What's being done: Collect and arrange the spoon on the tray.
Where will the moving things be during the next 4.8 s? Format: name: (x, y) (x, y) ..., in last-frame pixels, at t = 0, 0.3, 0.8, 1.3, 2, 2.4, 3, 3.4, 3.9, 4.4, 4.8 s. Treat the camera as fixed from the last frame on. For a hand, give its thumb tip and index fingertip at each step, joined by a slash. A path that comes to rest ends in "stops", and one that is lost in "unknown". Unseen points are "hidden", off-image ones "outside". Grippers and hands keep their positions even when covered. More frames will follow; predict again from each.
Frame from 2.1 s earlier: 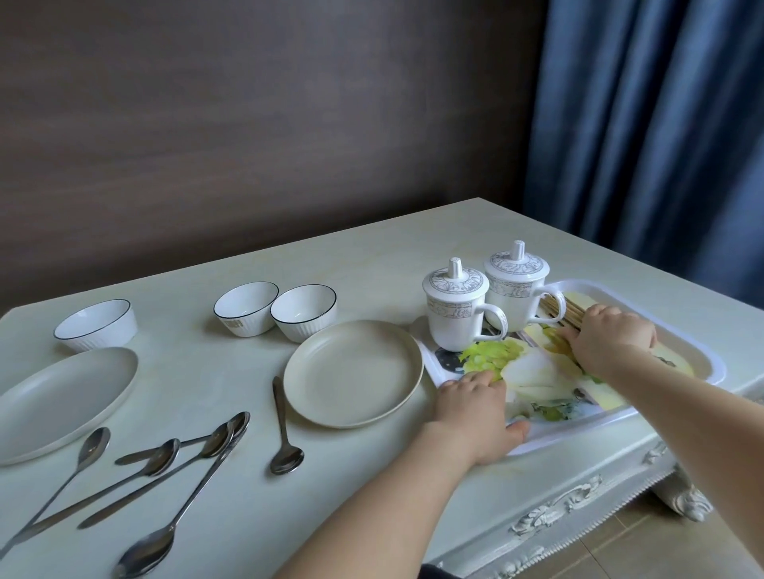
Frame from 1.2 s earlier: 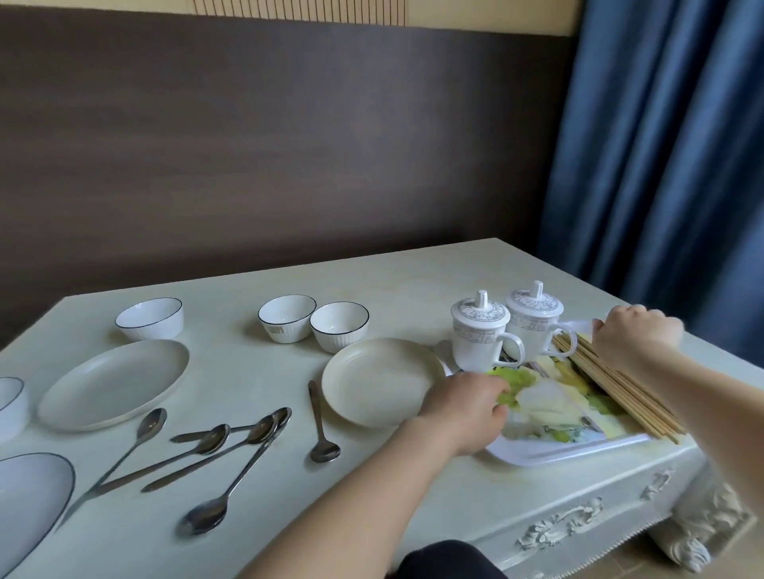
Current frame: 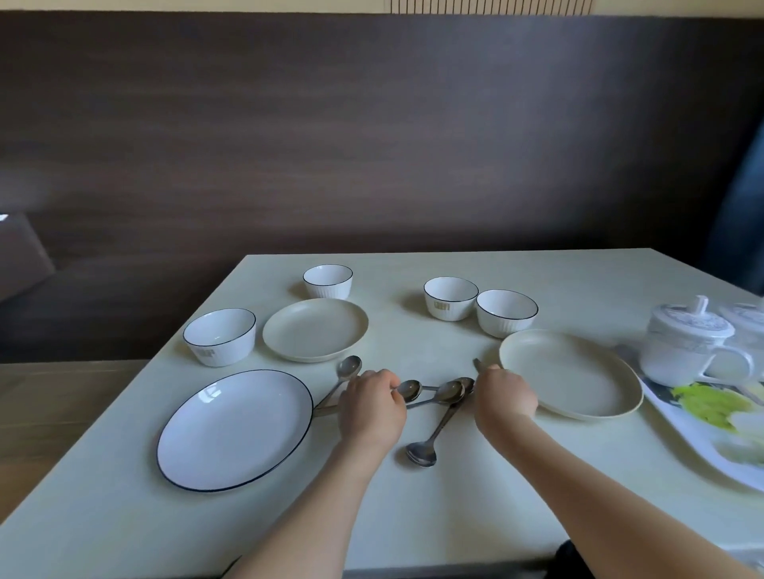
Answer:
metal spoon: (480, 368) (474, 367) (475, 344) (432, 365) (366, 398) (369, 394) (403, 396) (373, 395) (360, 395) (356, 393) (371, 398)
metal spoon: (418, 404) (418, 404) (418, 404) (418, 403) (418, 402) (422, 412) (410, 405) (372, 396) (359, 395) (356, 394) (370, 398)
metal spoon: (401, 393) (401, 393) (401, 393) (401, 393) (401, 393) (401, 393) (401, 393) (401, 393) (395, 393) (405, 376) (432, 369)
left hand: (386, 384)/(394, 373) (377, 377)/(386, 368) (372, 376)/(381, 365) (398, 348)/(413, 380) (374, 385)/(379, 385) (381, 378)/(385, 376) (417, 382)/(431, 393) (379, 381)/(392, 377) (362, 382)/(374, 376) (361, 378)/(371, 373) (379, 381)/(389, 379)
right hand: (502, 385)/(497, 378) (492, 380)/(495, 371) (495, 372)/(489, 355) (400, 380)/(388, 386) (453, 382)/(477, 400) (455, 372)/(458, 381) (435, 357)/(433, 362) (449, 368)/(436, 361) (416, 385)/(422, 373) (441, 345)/(440, 353) (471, 329)/(464, 329)

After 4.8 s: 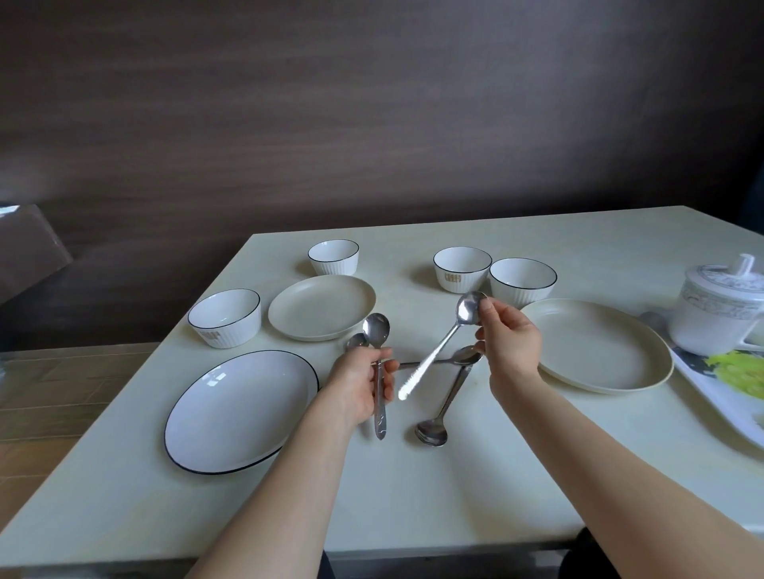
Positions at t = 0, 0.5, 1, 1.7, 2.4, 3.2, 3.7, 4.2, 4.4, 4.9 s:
metal spoon: (378, 376) (413, 381) (370, 376) (370, 378) (377, 383) (398, 383) (380, 381) stops
metal spoon: (378, 376) (413, 381) hidden hidden hidden hidden hidden hidden hidden hidden
metal spoon: (439, 346) (419, 383) (369, 376) (370, 378) (377, 383) (397, 383) hidden hidden hidden hidden
metal spoon: (437, 362) (431, 361) (426, 361) (431, 375) (438, 364) (402, 377) (379, 382) stops
metal spoon: (449, 401) (449, 401) (449, 401) (449, 401) (449, 401) (449, 401) (485, 399) (457, 385) (444, 386) (448, 388)
left hand: (386, 359)/(397, 356) (426, 361)/(440, 368) (372, 363)/(386, 356) (376, 364)/(387, 358) (381, 368)/(387, 362) (399, 362)/(410, 357) (385, 366)/(395, 363) (385, 374)/(400, 370) (385, 372)/(397, 370) (380, 371)/(395, 372)
right hand: (483, 301)/(475, 301) (443, 332)/(446, 338) (447, 376)/(440, 380) (408, 385)/(426, 367) (455, 378)/(450, 380) (410, 368)/(407, 390) (461, 366)/(485, 381) (455, 385)/(431, 392) (445, 376)/(430, 376) (466, 391)/(468, 391)

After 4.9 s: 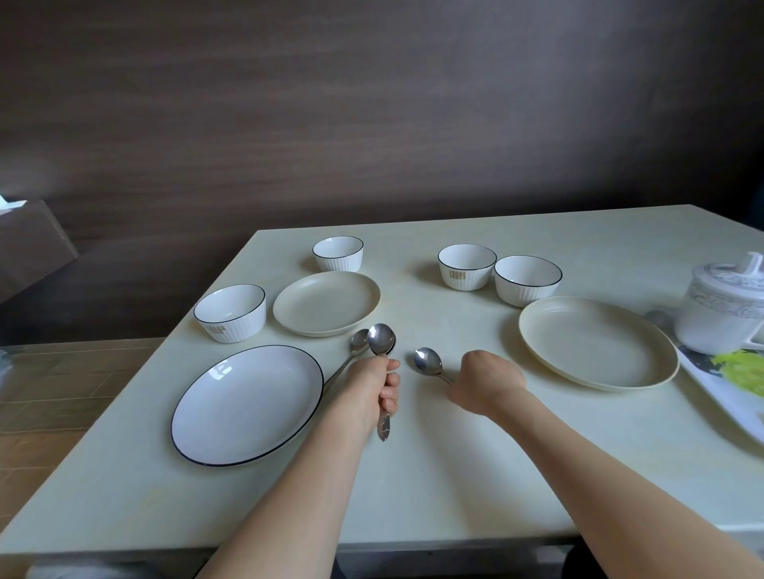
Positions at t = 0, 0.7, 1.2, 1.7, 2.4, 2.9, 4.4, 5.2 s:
metal spoon: (383, 381) (395, 379) (390, 381) (375, 365) (347, 360) (343, 361) (382, 376) (384, 369)
metal spoon: (454, 382) (410, 370) (396, 375) (375, 365) (347, 360) (343, 361) (382, 376) hidden
metal spoon: (343, 365) (343, 365) (343, 365) (343, 365) (350, 350) (356, 346) (383, 365) (379, 370)
left hand: (384, 367)/(399, 368) (403, 349)/(409, 364) (399, 360)/(417, 362) (371, 339)/(385, 345) (346, 343)/(357, 337) (347, 341)/(355, 338) (376, 355)/(383, 357) (386, 355)/(400, 353)
right hand: (470, 387)/(472, 387) (403, 368)/(411, 363) (404, 368)/(401, 368) (427, 356)/(410, 359) (351, 400)/(342, 385) (336, 407)/(334, 393) (387, 367)/(387, 369) (382, 377)/(383, 377)

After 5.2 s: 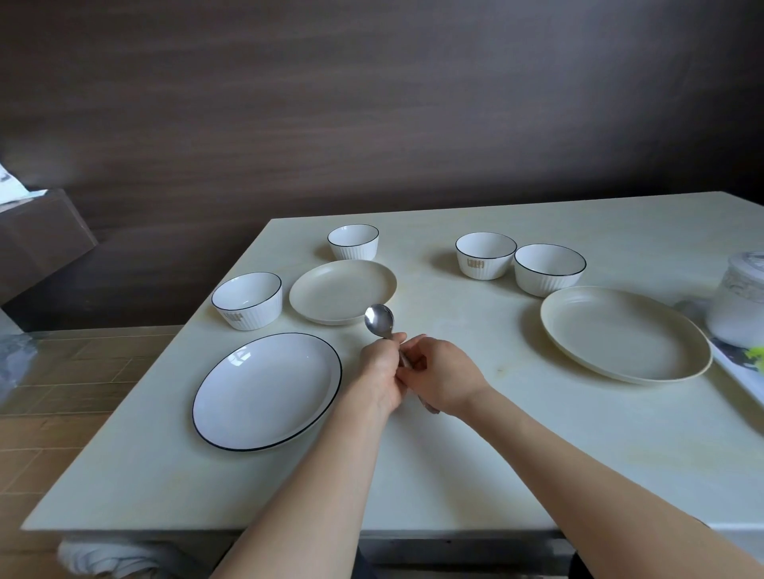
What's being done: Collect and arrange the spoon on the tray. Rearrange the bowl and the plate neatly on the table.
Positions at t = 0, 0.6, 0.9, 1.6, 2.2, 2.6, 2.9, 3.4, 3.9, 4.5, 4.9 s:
metal spoon: (402, 358) (417, 344) (432, 343) outside outside outside outside stops
beige plate: (625, 334) (625, 334) (625, 334) (625, 334) (625, 334) (625, 334) (625, 334) (623, 327) (591, 317) (557, 312) (552, 312)
small white ribbed bowl: (486, 255) (486, 255) (486, 255) (486, 255) (486, 255) (486, 255) (486, 255) (486, 255) (486, 255) (486, 253) (451, 255)
left hand: (405, 343)/(418, 341) (411, 341)/(427, 343) (424, 337)/(438, 344) (609, 368)/(626, 372) (566, 368)/(572, 376) (559, 373)/(567, 378) (529, 363)/(535, 366) (492, 354)/(496, 355) (495, 283)/(484, 270) (482, 260)/(473, 266) (443, 269)/(443, 277)
right hand: (401, 365)/(402, 366) (425, 353)/(427, 356) (439, 342)/(438, 352) outside outside outside (753, 337)/outside (682, 363)/(699, 363) (649, 349)/(672, 345) (625, 332)/(642, 320) (628, 323)/(624, 321)

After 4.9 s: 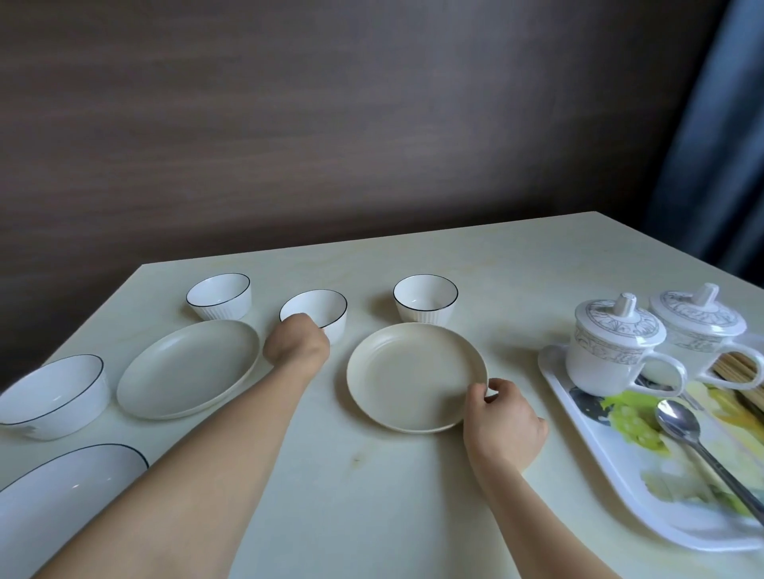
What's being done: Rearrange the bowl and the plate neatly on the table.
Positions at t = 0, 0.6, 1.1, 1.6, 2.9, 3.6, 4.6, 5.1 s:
beige plate: (417, 377) (414, 367) (421, 357) (493, 315) (507, 306) stops
beige plate: (189, 369) (189, 369) (189, 369) (189, 369) (189, 369) (195, 371) (392, 357) (396, 338)
small white ribbed bowl: (314, 315) (312, 313) (312, 313) (312, 313) (304, 300) stops
small white ribbed bowl: (426, 298) (418, 292) (384, 286) (378, 279) stops
left hand: (307, 331)/(308, 340) (389, 305)/(397, 309) (367, 298)/(377, 275) (392, 423)/(355, 381) (331, 344)/(317, 318) (175, 359)/(192, 366) (357, 429)/(347, 383) (385, 369)/(366, 393)
right hand: (489, 385)/(491, 378) (485, 374)/(476, 376) (491, 371)/(485, 370) (500, 350)/(488, 355) (366, 365)/(369, 356) (233, 402)/(226, 404) (446, 398)/(430, 406) (446, 363)/(439, 374)

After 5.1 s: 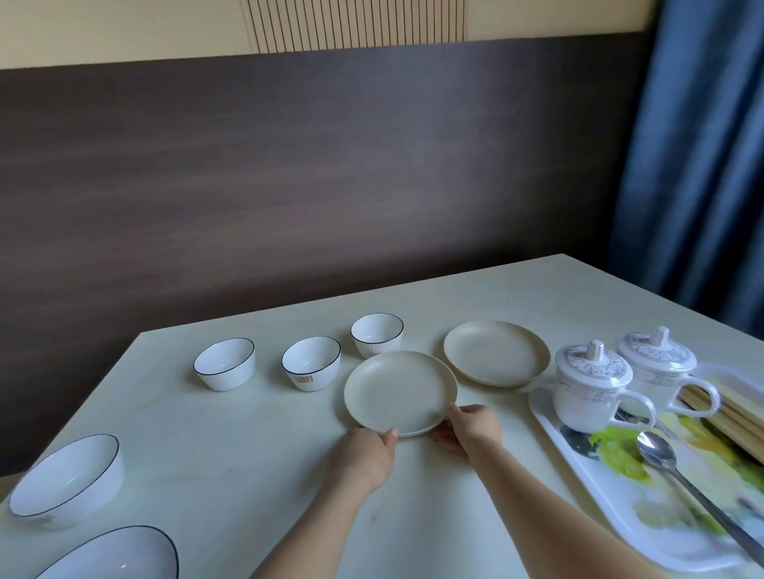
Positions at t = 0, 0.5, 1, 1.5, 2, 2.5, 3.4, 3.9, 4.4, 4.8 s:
white black-rimmed plate: (113, 559) (113, 559) (113, 559) (113, 559) (113, 559) (159, 545) (289, 422) (290, 413) stops
left hand: (393, 425)/(376, 449) (376, 408)/(382, 433) (374, 409)/(378, 412) (336, 423)/(338, 427) (158, 484)/(155, 488) (92, 512)/(96, 520) (247, 458)/(256, 463) (249, 445)/(262, 453) (253, 444)/(262, 456) (268, 450)/(282, 472)
right hand: (448, 414)/(443, 425) (488, 370)/(468, 395) (491, 392)/(476, 392) (453, 410)/(446, 421) (196, 543)/(211, 569) (242, 538)/(231, 550) (323, 437)/(323, 448) (322, 429)/(320, 445) (323, 424)/(321, 439) (331, 409)/(327, 439)

